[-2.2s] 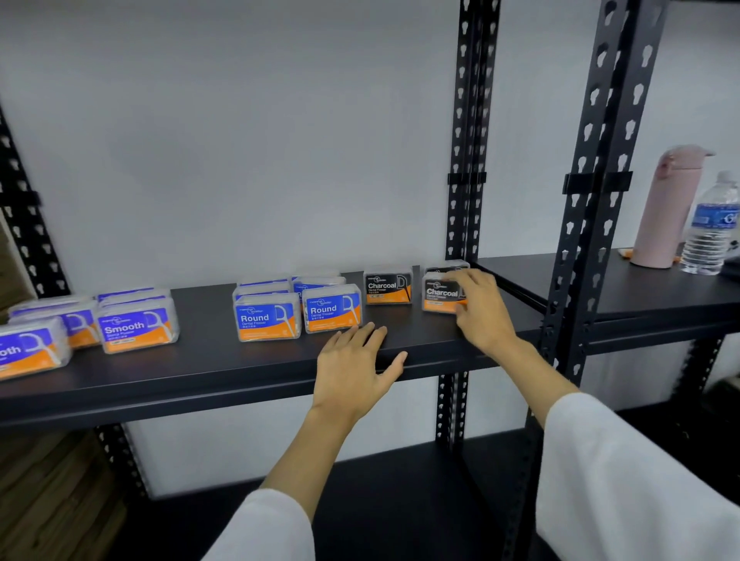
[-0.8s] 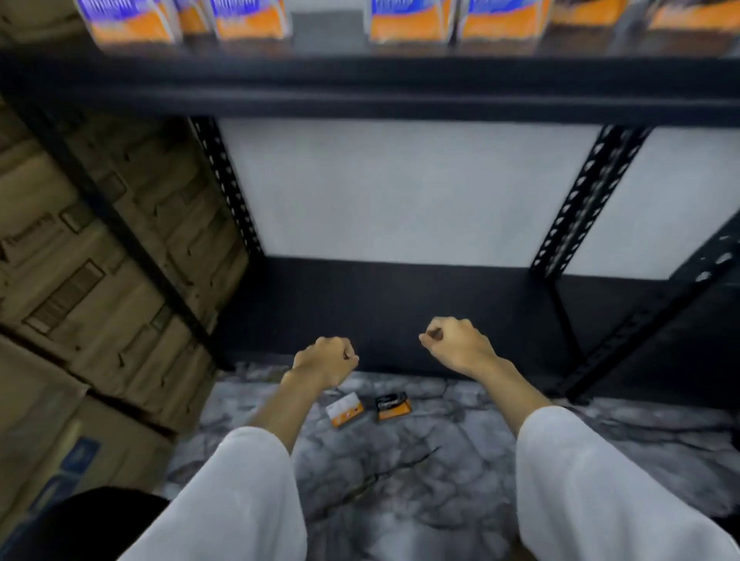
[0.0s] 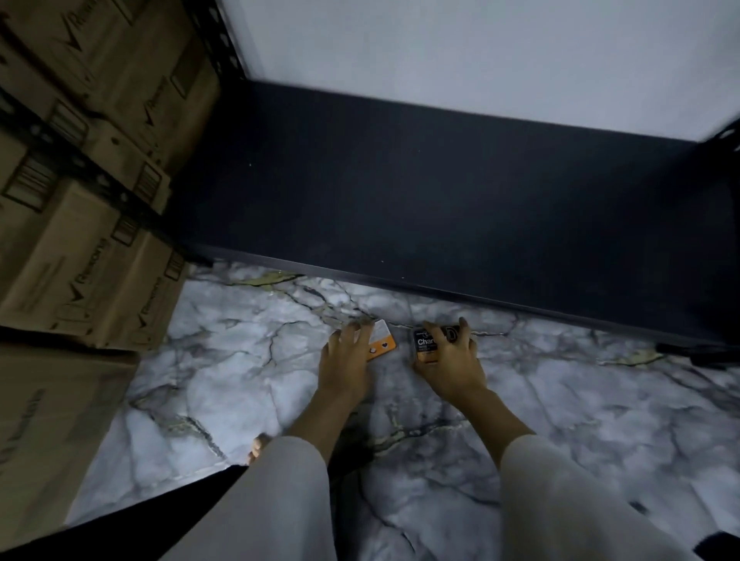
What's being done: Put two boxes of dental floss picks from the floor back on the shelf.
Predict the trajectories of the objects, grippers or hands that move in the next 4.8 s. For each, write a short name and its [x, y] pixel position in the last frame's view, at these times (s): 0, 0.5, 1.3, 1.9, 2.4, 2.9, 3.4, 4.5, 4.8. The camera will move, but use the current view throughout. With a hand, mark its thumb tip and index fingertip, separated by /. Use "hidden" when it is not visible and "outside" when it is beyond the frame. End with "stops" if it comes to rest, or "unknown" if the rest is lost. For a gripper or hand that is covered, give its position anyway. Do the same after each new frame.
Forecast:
black Charcoal floss box: [377, 340] [376, 342] [374, 349] [372, 341] [372, 310] hidden hidden hidden hidden
black Charcoal floss box: [436, 344] [439, 352] [441, 352] [447, 351] [499, 318] hidden hidden hidden hidden
left hand: [363, 364]/[369, 321] [369, 361]/[376, 323] [373, 333]/[373, 323] [400, 346]/[373, 324] [415, 322]/[367, 287] unknown
right hand: [414, 360]/[428, 321] [415, 368]/[432, 331] [415, 367]/[434, 331] [422, 361]/[445, 327] [469, 341]/[503, 278] unknown

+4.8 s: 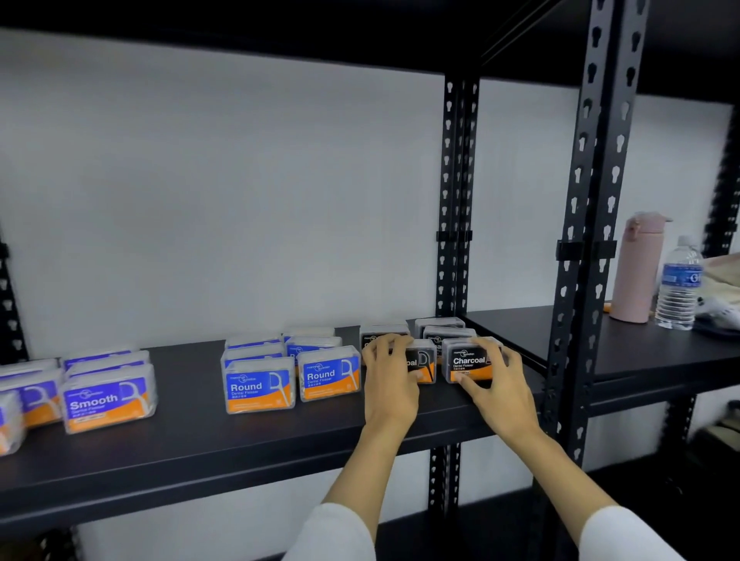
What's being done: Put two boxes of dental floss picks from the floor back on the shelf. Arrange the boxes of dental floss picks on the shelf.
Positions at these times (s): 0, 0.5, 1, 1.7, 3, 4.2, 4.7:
black Charcoal floss box: [472, 361] [466, 359] [468, 361] [468, 361] [468, 361] [453, 355] [458, 362]
black Charcoal floss box: [383, 337] [383, 337] [383, 337] [383, 337] [396, 342] [398, 338] [401, 344]
left hand: [416, 366]/[409, 331] [427, 366]/[412, 327] [397, 302]/[396, 295] [395, 321]/[407, 320] [397, 330]/[403, 326] [410, 362]/[399, 314] [420, 376]/[405, 322]
right hand: [457, 372]/[471, 338] [458, 372]/[472, 330] [447, 312]/[441, 300] [447, 320]/[439, 316] [443, 330]/[438, 314] [434, 349]/[438, 313] [441, 360]/[439, 322]

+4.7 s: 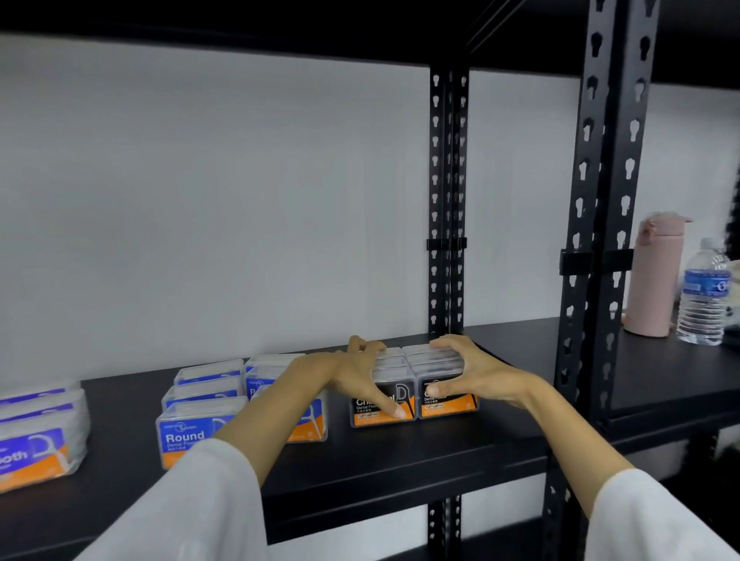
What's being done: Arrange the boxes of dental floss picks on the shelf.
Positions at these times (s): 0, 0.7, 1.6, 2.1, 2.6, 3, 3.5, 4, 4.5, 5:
blue Round floss box: [197, 436] [197, 436] [183, 443] [184, 442] [189, 441] [189, 441] [197, 436] stops
blue Round floss box: [299, 416] [299, 416] [293, 417] [276, 423] [277, 425] [277, 425] [282, 419] stops
blue Round floss box: [202, 398] [202, 398] [202, 398] [202, 398] [202, 397] [183, 413] [184, 408] [205, 400] [205, 400] [200, 397]
blue Round floss box: [268, 379] [268, 379] [268, 379] [268, 379] [270, 384] [264, 400] [267, 395] [279, 388] [279, 388] [271, 386]
blue Round floss box: [273, 363] [273, 363] [273, 363] [273, 363] [273, 363] [273, 363] [273, 363] [269, 368] [266, 376] [259, 376]
left hand: [401, 413]/[387, 345] [406, 405]/[384, 339] [178, 444]/[193, 400] [188, 437]/[190, 382] [206, 385]/[214, 380] [192, 411]/[200, 389] [192, 417]/[199, 383] [213, 363]/[225, 352] [210, 370]/[220, 371] [210, 419]/[215, 368]
right hand: [426, 392]/[426, 344] [430, 383]/[428, 336] [297, 413]/[282, 387] [262, 404]/[265, 374] [278, 374]/[277, 369] [256, 399]/[265, 386] [251, 421]/[257, 373] [264, 357]/[264, 346] [258, 362]/[256, 366] [250, 413]/[259, 362]

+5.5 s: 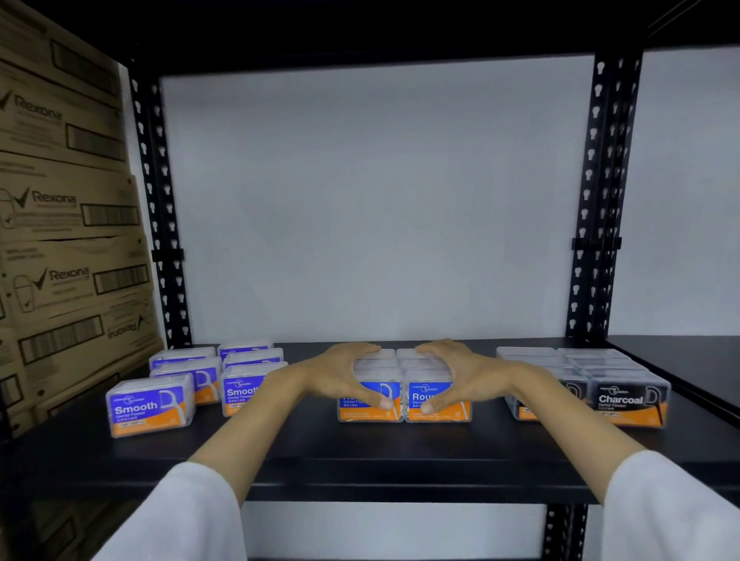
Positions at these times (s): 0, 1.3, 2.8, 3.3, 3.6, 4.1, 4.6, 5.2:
purple Smooth floss box: [150, 406] [158, 404] [184, 403] stops
purple Smooth floss box: [249, 390] [246, 391] [251, 403] [252, 400] [254, 401] [258, 403] [258, 403] [249, 405]
purple Smooth floss box: [252, 360] [252, 360] [249, 367] [244, 373] [246, 372] [261, 372] [261, 372] [250, 371]
left hand: [386, 401]/[379, 349] [150, 399]/[158, 364] [194, 399]/[202, 358] [194, 408]/[203, 360] [191, 407]/[201, 365] [168, 347]/[180, 337] [192, 353]/[204, 346] [190, 384]/[209, 352]
right hand: [422, 409]/[416, 347] [245, 386]/[248, 350] [242, 360]/[249, 357] [233, 402]/[244, 366] [233, 403]/[242, 361] [247, 341]/[249, 328] [264, 352]/[257, 343] [241, 378]/[253, 357]

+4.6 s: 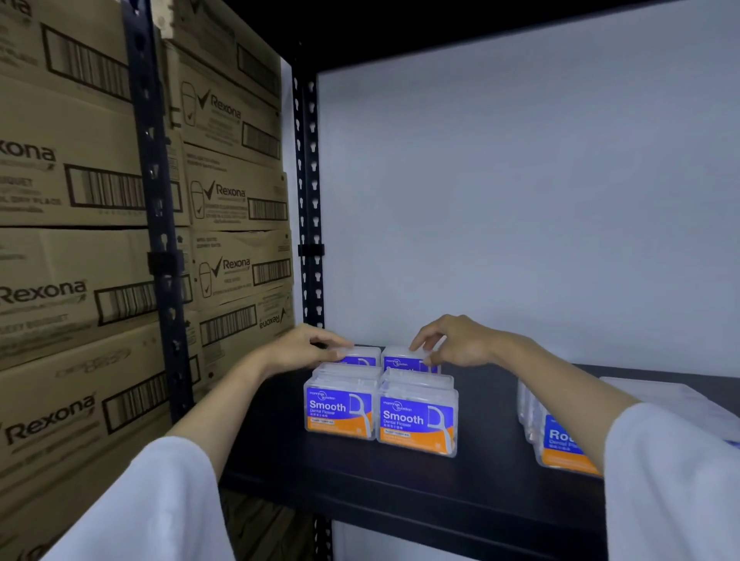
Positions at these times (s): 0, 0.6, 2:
left hand: [346, 353]/[355, 346] [361, 390]/[366, 353] [366, 440]/[370, 357]
right hand: [422, 360]/[411, 349] [418, 391]/[417, 365] [387, 428]/[404, 376]

